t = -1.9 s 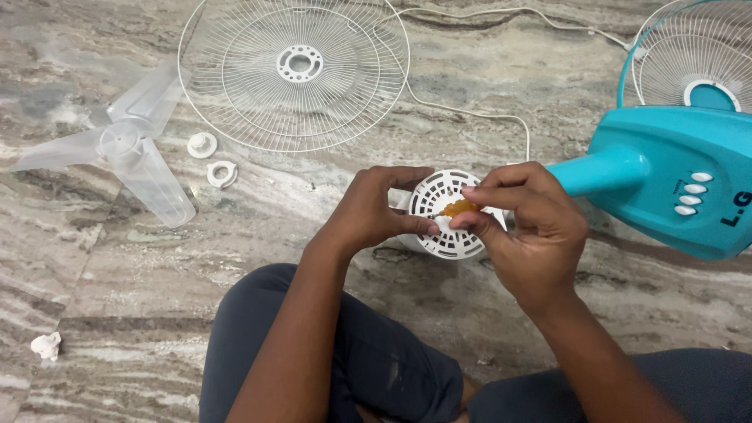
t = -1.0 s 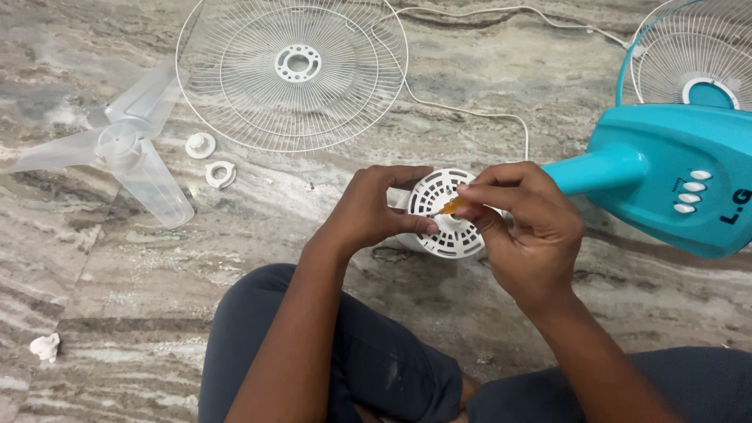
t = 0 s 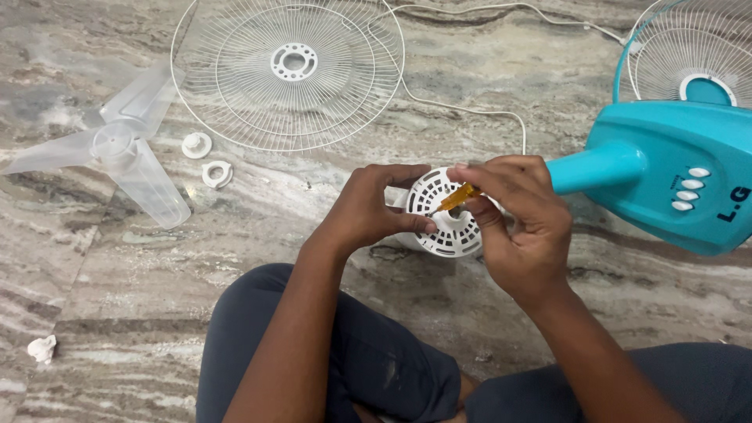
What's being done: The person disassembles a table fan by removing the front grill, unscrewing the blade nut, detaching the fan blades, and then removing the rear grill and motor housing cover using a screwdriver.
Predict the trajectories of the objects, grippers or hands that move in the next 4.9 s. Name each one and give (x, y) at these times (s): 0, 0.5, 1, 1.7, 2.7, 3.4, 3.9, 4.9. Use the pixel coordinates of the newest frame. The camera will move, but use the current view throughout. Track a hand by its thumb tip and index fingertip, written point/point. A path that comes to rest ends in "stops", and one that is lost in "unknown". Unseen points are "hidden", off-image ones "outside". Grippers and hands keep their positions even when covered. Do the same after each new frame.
yellow-handled screwdriver: (454, 200) (455, 198) (456, 198) (455, 195) (453, 197) (453, 194) (512, 170) (493, 188)
left hand: (434, 235)/(431, 171) (434, 234)/(431, 171) (433, 235)/(432, 172) (432, 232)/(432, 172) (430, 230)/(429, 170) (430, 228)/(429, 170) (425, 210)/(427, 198) (427, 190)/(405, 185)
right hand: (459, 196)/(455, 165) (469, 198)/(473, 156) (454, 200)/(460, 169) (461, 198)/(467, 162) (451, 196)/(460, 164) (463, 190)/(459, 164) (539, 154)/(559, 124) (488, 197)/(486, 177)

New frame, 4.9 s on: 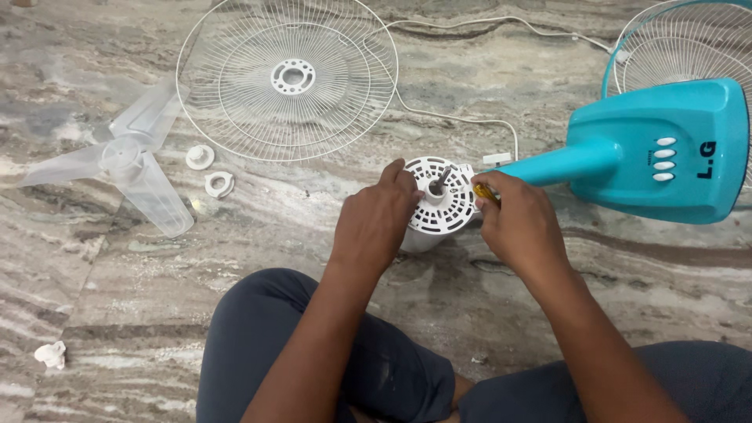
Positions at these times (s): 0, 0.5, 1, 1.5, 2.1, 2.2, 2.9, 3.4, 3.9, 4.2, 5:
yellow-handled screwdriver: (483, 192) (481, 194) (482, 196) (482, 197) (481, 197) (481, 197) (494, 175) (455, 194) (446, 198) stops
left hand: (419, 195)/(398, 190) (417, 193)/(402, 192) (419, 193)/(404, 191) (411, 205)/(406, 206) (408, 202)/(403, 192) (410, 199)/(399, 190) (414, 218)/(409, 200) (415, 223)/(413, 205) stops
right hand: (478, 201)/(475, 182) (477, 203)/(475, 184) (477, 204)/(474, 184) (476, 205)/(472, 185) (476, 206)/(474, 188) (477, 206)/(474, 187) (482, 183)/(492, 159) (457, 193)/(479, 170) (441, 202)/(459, 179) (438, 202)/(462, 182) (438, 202)/(450, 178)

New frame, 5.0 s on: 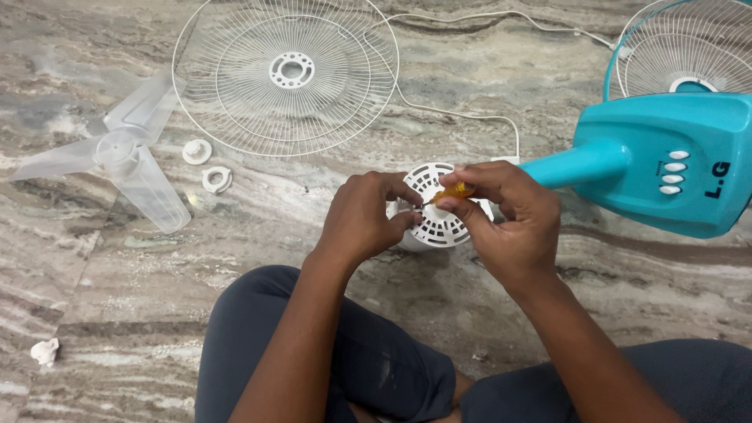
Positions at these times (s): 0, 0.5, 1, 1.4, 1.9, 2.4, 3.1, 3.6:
yellow-handled screwdriver: (448, 194) (449, 195) (449, 194) (450, 190) (477, 177) (500, 171) (501, 166) (506, 162)
left hand: (418, 223)/(419, 204) (418, 221)/(416, 204) (416, 221)/(415, 205) (419, 213)/(417, 204) (415, 199)/(406, 198) (418, 195)/(406, 196) (410, 184)/(406, 184) (400, 190)/(403, 189)
right hand: (442, 200)/(454, 176) (443, 200)/(452, 169) (446, 196)/(460, 171) (457, 194)/(460, 154) (483, 176)/(500, 144) (516, 161)/(537, 138) (512, 159)/(532, 135) (520, 153)/(541, 131)

